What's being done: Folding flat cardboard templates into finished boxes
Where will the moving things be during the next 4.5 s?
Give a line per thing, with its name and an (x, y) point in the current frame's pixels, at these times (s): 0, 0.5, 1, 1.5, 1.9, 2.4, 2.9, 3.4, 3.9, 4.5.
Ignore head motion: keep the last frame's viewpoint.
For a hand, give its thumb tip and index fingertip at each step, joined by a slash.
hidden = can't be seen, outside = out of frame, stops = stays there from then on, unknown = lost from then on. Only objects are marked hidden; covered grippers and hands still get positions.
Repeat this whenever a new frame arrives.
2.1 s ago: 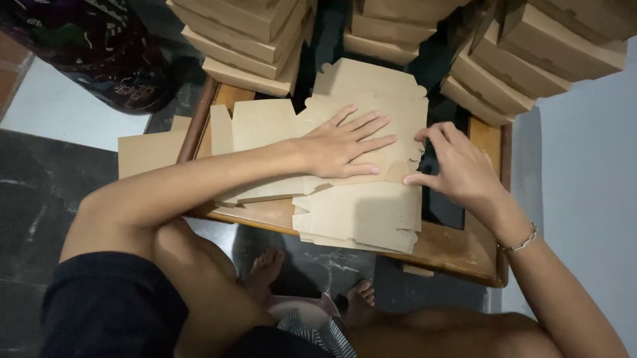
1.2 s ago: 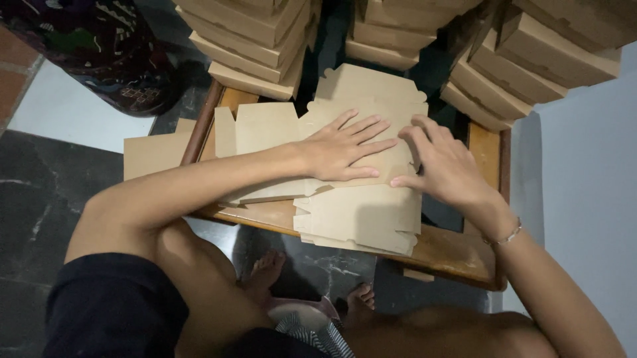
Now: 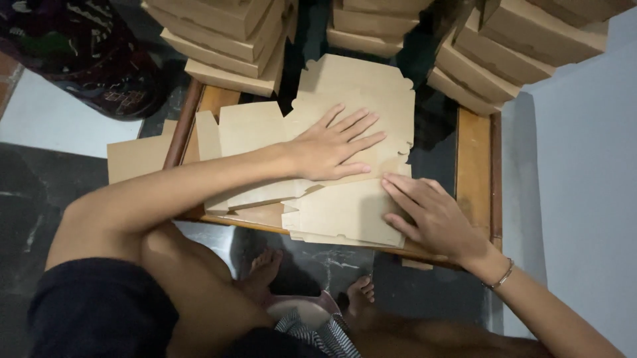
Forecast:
flat brown cardboard box template: (299, 152) (302, 154) (301, 151) (306, 148) (306, 149) (304, 150) (304, 152) (303, 150) (302, 150) (301, 168)
left hand: (366, 170)/(383, 136) (368, 174)/(386, 138) (364, 159)/(384, 136) (370, 157)/(389, 134) (374, 152)/(392, 124) (363, 142)/(365, 89) (369, 143)/(371, 92) (372, 137)/(384, 97) (366, 128)/(391, 93) (363, 109)/(376, 95)
right hand: (382, 217)/(383, 183) (379, 200)/(382, 183) (381, 205)/(380, 184) (367, 256)/(372, 179) (373, 254)/(363, 184) (358, 270)/(368, 183) (353, 265)/(365, 185) (341, 255)/(351, 176) (340, 251)/(345, 183) (375, 228)/(366, 192)

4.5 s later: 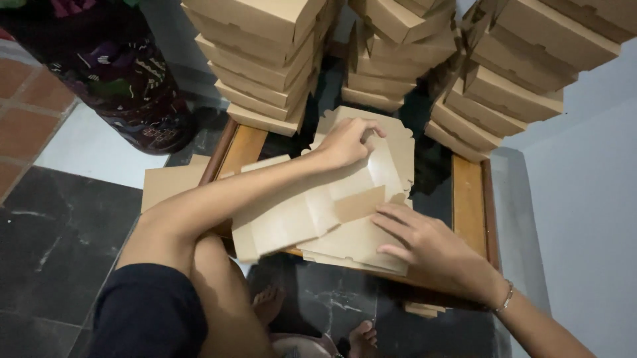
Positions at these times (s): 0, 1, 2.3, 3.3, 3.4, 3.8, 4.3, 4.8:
flat brown cardboard box template: (314, 197) (387, 214) (415, 204) (406, 206) (406, 206) (403, 206) stops
left hand: (369, 149)/(379, 139) (355, 132)/(356, 124) (324, 190)/(331, 178) (331, 204)/(327, 202) (330, 205)/(326, 203) (311, 209)/(316, 199) (316, 221)/(320, 206) (311, 220)/(321, 206)
right hand: (379, 248)/(372, 216) (434, 208)/(429, 177) (412, 165)/(404, 154) (341, 215)/(342, 203) (341, 214)/(343, 205) (339, 220)/(343, 213) (328, 221)/(331, 214) (327, 218)/(325, 214)

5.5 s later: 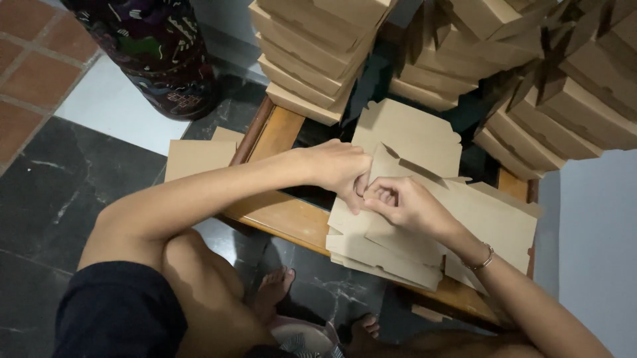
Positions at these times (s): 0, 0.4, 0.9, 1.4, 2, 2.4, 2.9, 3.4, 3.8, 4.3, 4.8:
left hand: (352, 212)/(354, 194) (354, 209)/(352, 190) (358, 207)/(368, 183) (358, 205)/(374, 176) (355, 198)/(372, 168) (368, 200)/(375, 176) (374, 192)/(369, 196) (373, 203)/(384, 181) (363, 212)/(364, 206) (368, 194)/(361, 197) (364, 199)/(361, 197)
right hand: (368, 207)/(372, 207) (366, 206)/(376, 192) (372, 214)/(380, 198) (366, 214)/(376, 201) (371, 248)/(376, 200) (373, 241)/(377, 195) (376, 225)/(382, 204) (377, 215)/(382, 212) (374, 210)/(378, 209) (361, 239)/(379, 203) (364, 222)/(385, 214)

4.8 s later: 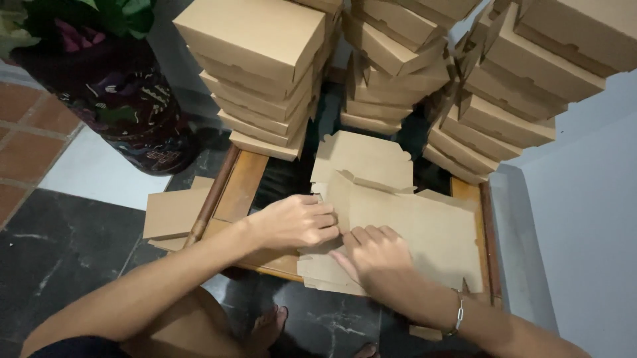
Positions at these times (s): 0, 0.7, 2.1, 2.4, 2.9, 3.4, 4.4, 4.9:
flat brown cardboard box template: (401, 232) (400, 214) stops
left hand: (328, 228)/(325, 227) (344, 214)/(329, 221) (328, 211)/(320, 211) (328, 217)/(318, 216) (332, 217)/(325, 211) (332, 217)/(325, 209) (325, 254)/(337, 208) (335, 252)/(337, 218)
right hand: (331, 250)/(350, 239) (349, 222)/(352, 223) (349, 216)/(354, 226) (346, 219)/(354, 227) (347, 222)/(354, 228) (347, 224)/(355, 227) (350, 225)/(357, 225) (352, 226)/(359, 226)

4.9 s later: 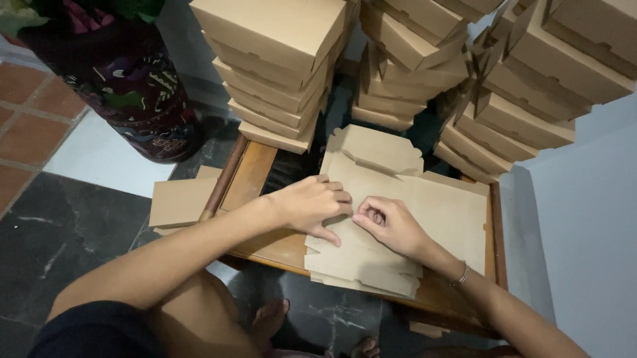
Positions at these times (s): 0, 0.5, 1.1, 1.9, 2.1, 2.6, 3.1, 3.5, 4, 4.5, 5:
flat brown cardboard box template: (406, 213) (404, 212) (401, 204) (398, 198) stops
left hand: (339, 247)/(342, 212) (338, 241)/(341, 213) (342, 208)/(341, 213) (348, 232)/(340, 217) (347, 225)/(341, 217) (349, 216)/(351, 214) (352, 208)/(345, 214) (356, 206)/(356, 196) (354, 206)/(360, 189) (353, 206)/(355, 202) (353, 205)/(353, 202)
right hand: (357, 221)/(363, 222) (353, 252)/(358, 220) (355, 256)/(359, 216) (363, 226)/(364, 218) (366, 224)/(365, 217) (367, 218)/(372, 214) (375, 208)/(381, 219) (369, 213)/(396, 220) (366, 218)/(383, 196) (377, 223)/(391, 194) (367, 218)/(380, 192)

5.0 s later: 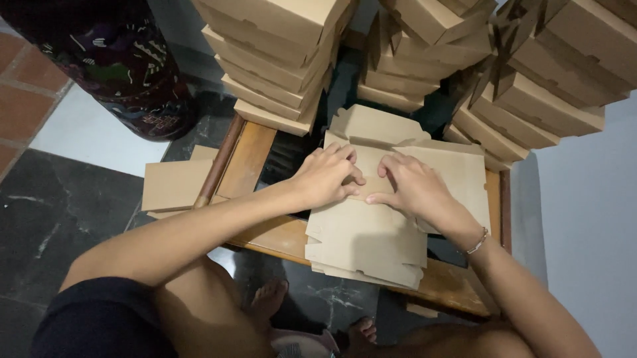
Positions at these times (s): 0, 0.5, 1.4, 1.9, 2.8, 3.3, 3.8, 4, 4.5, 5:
flat brown cardboard box template: (405, 181) (406, 180) (403, 178) (405, 177) (404, 178) (409, 192) (384, 194) (380, 194) (372, 201) (369, 202)
left hand: (356, 190)/(356, 187) (352, 180)/(356, 189) (351, 179)/(356, 183) (360, 197)/(358, 178) (374, 198)/(391, 171) (372, 210)/(403, 176) (348, 213)/(360, 193) (345, 218)/(353, 200) (357, 235)/(370, 202) (359, 251)/(360, 216)
right hand: (371, 204)/(385, 177) (355, 203)/(370, 176) (362, 200)/(390, 168) (389, 197)/(409, 166) (397, 235)/(403, 196) (419, 224)/(420, 210) (396, 234)/(400, 220) (385, 241)/(389, 222) (377, 249)/(369, 232) (367, 268)/(366, 232)

